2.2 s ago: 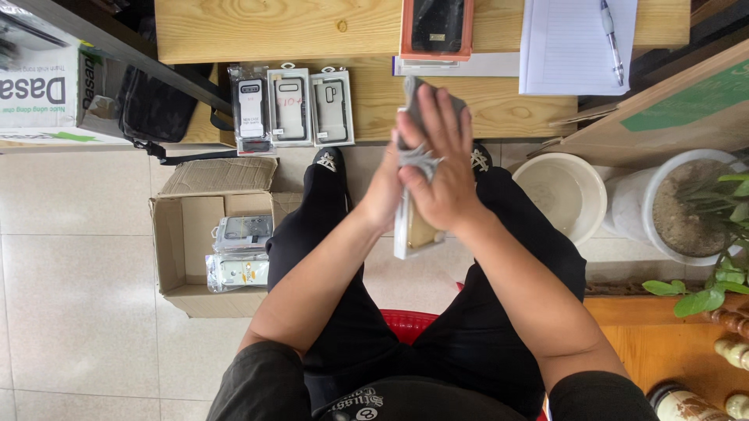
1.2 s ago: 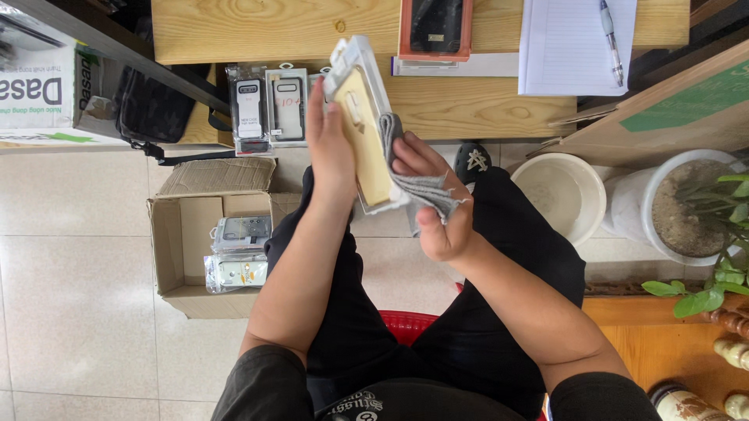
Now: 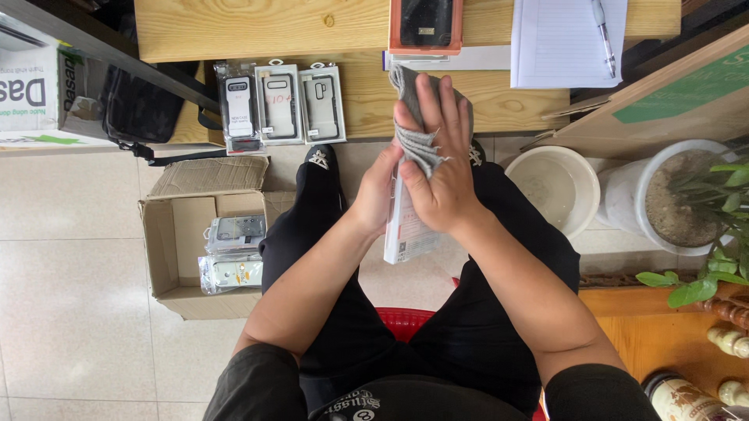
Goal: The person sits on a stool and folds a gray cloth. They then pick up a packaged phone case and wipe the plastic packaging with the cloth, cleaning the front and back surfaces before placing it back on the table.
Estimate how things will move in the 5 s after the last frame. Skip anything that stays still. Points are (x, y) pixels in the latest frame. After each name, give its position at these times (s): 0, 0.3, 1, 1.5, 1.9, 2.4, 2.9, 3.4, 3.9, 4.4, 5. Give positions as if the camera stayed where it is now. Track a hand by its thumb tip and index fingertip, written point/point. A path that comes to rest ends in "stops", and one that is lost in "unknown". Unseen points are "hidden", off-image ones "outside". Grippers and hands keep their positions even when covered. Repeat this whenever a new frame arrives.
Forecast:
packaged gold phone case: (410, 199) (363, 123) (421, 142) (409, 136) (321, 115) (372, 93) (409, 107) (429, 146) (393, 128) (334, 117) (390, 125)
gray cloth: (419, 126) (382, 163) (455, 167) (435, 141) (396, 159) (414, 166) (413, 197) (473, 128) (445, 133) (408, 158) (452, 126)
left hand: (401, 146)/(429, 139) (314, 103)/(373, 77) (439, 181)/(404, 90) (425, 181)/(390, 94) (282, 108)/(275, 72) (420, 154)/(340, 65) (423, 168)/(379, 83) (423, 180)/(431, 119) (369, 141)/(405, 122) (304, 119)/(336, 86) (396, 131)/(377, 99)
right hand: (408, 169)/(399, 110) (366, 227)/(344, 180) (484, 193)/(445, 123) (434, 163)/(401, 156) (400, 158)/(383, 131) (439, 142)/(409, 130) (431, 147)/(398, 150) (508, 112)/(483, 82) (456, 136)/(425, 104) (417, 153)/(409, 192) (486, 112)/(457, 100)

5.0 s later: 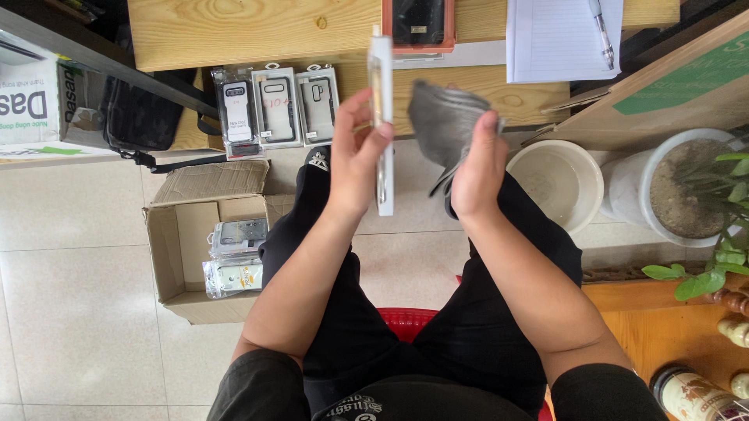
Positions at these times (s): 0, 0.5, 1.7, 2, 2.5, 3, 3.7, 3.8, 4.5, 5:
packaged gold phone case: (383, 124) (405, 134) (413, 139) (411, 143) stops
left hand: (389, 130)/(370, 97) (419, 144)/(389, 104) (425, 152)/(397, 116) (428, 153)/(397, 118) (427, 152)/(396, 117) (426, 151)/(397, 118) (422, 161)/(399, 124) (422, 162)/(399, 125) (423, 159)/(399, 129) (424, 157)/(395, 115)
right hand: (478, 107)/(450, 96) (469, 116)/(428, 101) (445, 121)/(415, 136) (438, 123)/(412, 137) (437, 133)/(421, 156) (430, 129)/(422, 159) (410, 127)/(404, 135) (407, 124)/(400, 134) (414, 135)/(405, 117) (429, 129)/(395, 118)

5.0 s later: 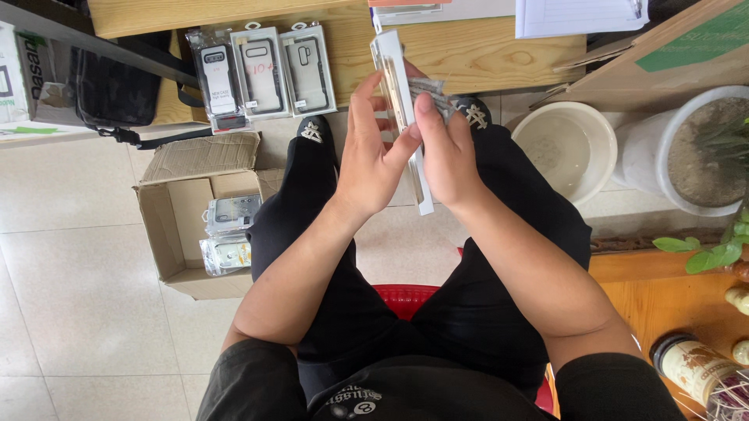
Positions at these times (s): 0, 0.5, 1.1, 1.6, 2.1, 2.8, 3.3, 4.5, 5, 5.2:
packaged gold phone case: (403, 117) (380, 116) (405, 135) (364, 112) (395, 122) (417, 137) (417, 139) (419, 146) (393, 141) (411, 150)
gray cloth: (428, 94) (405, 111) (422, 98) (392, 111) (417, 90) (439, 83) (436, 85) (455, 70) (433, 72) (427, 68)
left hand: (419, 130)/(385, 81) (392, 123)/(378, 68) (407, 129)/(410, 80) (356, 114)/(384, 82) (394, 130)/(395, 72) (426, 141)/(414, 87) (425, 139)/(418, 98) (409, 140)/(409, 149) (371, 122)/(407, 85) (391, 139)/(429, 100)
right hand: (423, 99)/(385, 85) (411, 135)/(390, 79) (420, 127)/(404, 62) (396, 159)/(358, 109) (430, 113)/(400, 69) (452, 110)/(427, 56) (455, 111)/(422, 55) (420, 108)/(393, 71) (403, 129)/(384, 79) (434, 107)/(420, 53)

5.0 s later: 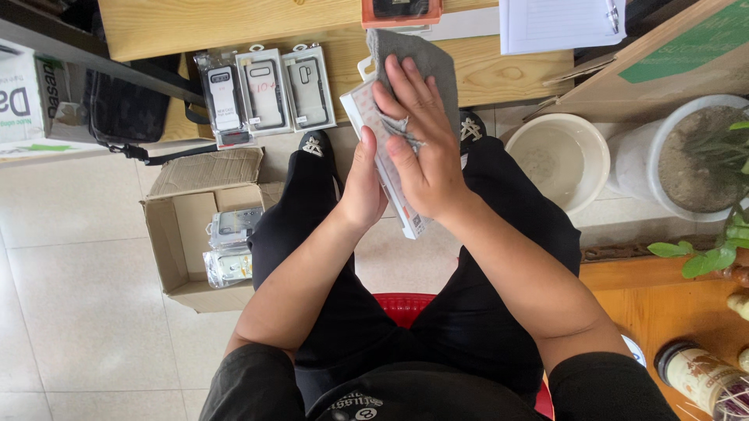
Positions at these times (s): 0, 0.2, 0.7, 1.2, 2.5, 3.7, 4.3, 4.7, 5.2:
packaged gold phone case: (386, 152) (402, 160) (392, 167) (312, 105) (403, 174) (413, 183) (410, 186) (353, 135) (298, 116)
gray cloth: (419, 88) (412, 84) (408, 98) (347, 151) (408, 114) (410, 118) (436, 100) (378, 82) (359, 112)
left hand: (364, 135)/(398, 100) (382, 150)/(419, 114) (375, 131)/(411, 109) (252, 92)/(296, 63) (403, 139)/(424, 116) (412, 147)/(416, 117) (394, 145)/(398, 159) (315, 116)/(330, 109) (233, 101)/(259, 81)
right hand: (393, 139)/(374, 94) (420, 119)/(405, 71) (388, 164)/(367, 107) (334, 256)/(300, 209) (407, 131)/(392, 82) (403, 119)/(384, 94) (396, 120)/(375, 91) (389, 126)/(376, 91) (385, 157)/(367, 137)

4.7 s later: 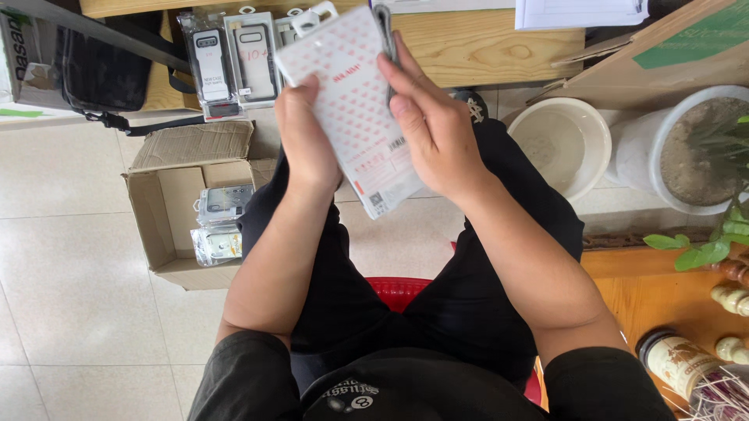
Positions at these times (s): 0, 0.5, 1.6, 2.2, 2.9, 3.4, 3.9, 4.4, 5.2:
packaged gold phone case: (355, 111) (295, 87) (325, 98) (386, 132) (375, 91) (271, 50) (310, 33) (429, 115) (367, 85)
gray cloth: (386, 53) (364, 86) (401, 105) (446, 118) (436, 46) (395, 112) (347, 147) (480, 55) (422, 84)
left hand: (314, 88)/(331, 81) (222, 66)/(252, 45) (293, 68)/(302, 70) (355, 89)/(397, 86) (339, 66)/(370, 60) (187, 59)/outside (292, 59)/(305, 15) (428, 119)/(411, 67) (313, 69)/(389, 35)
right hand: (396, 103)/(383, 63) (391, 138)/(372, 115) (423, 30)/(403, 42) (482, 33)/(423, 54) (423, 97)/(428, 68) (406, 133)/(414, 157) (351, 214)/(327, 175) (462, 79)/(465, 29) (408, 106)/(406, 56)

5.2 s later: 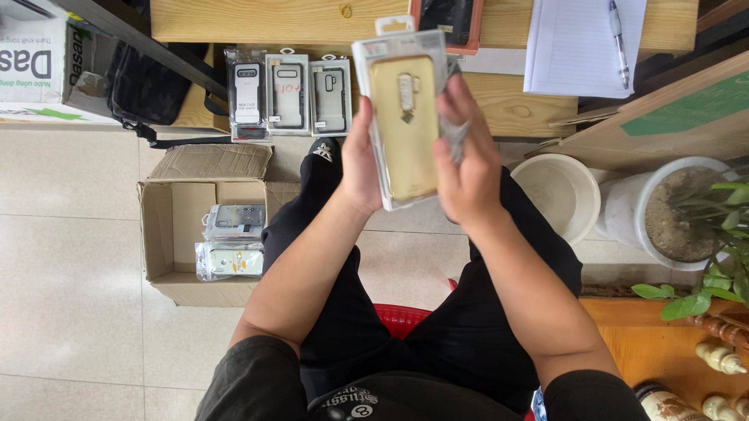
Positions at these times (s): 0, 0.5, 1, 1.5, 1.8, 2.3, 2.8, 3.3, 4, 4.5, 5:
packaged gold phone case: (407, 119) (424, 162) (345, 101) (319, 89) (367, 113) (328, 88) (406, 71) (452, 27) (451, 12) stops
gray cloth: (454, 123) (461, 116) (447, 136) (422, 168) (440, 156) (426, 174) (421, 174) (443, 127) (432, 110) (427, 115) (423, 129)
left hand: (366, 102)/(430, 83) (411, 129)/(459, 126) (322, 92)/(344, 68) (380, 114)/(285, 81) (427, 161)/(347, 116) (304, 68)/(326, 55) (379, 86)/(388, 74) (437, 106)/(426, 86) (435, 141)/(418, 109) (427, 132)/(416, 119) (412, 110)/(404, 93)
right hand: (441, 140)/(444, 100) (417, 150)/(416, 101) (474, 90)/(465, 99) (473, 156)/(441, 134) (488, 132)/(447, 120) (458, 128)/(433, 134) (448, 135)/(424, 147) (472, 79)/(454, 82) (447, 58)/(443, 39) (440, 77)/(420, 70) (443, 129)/(430, 109)

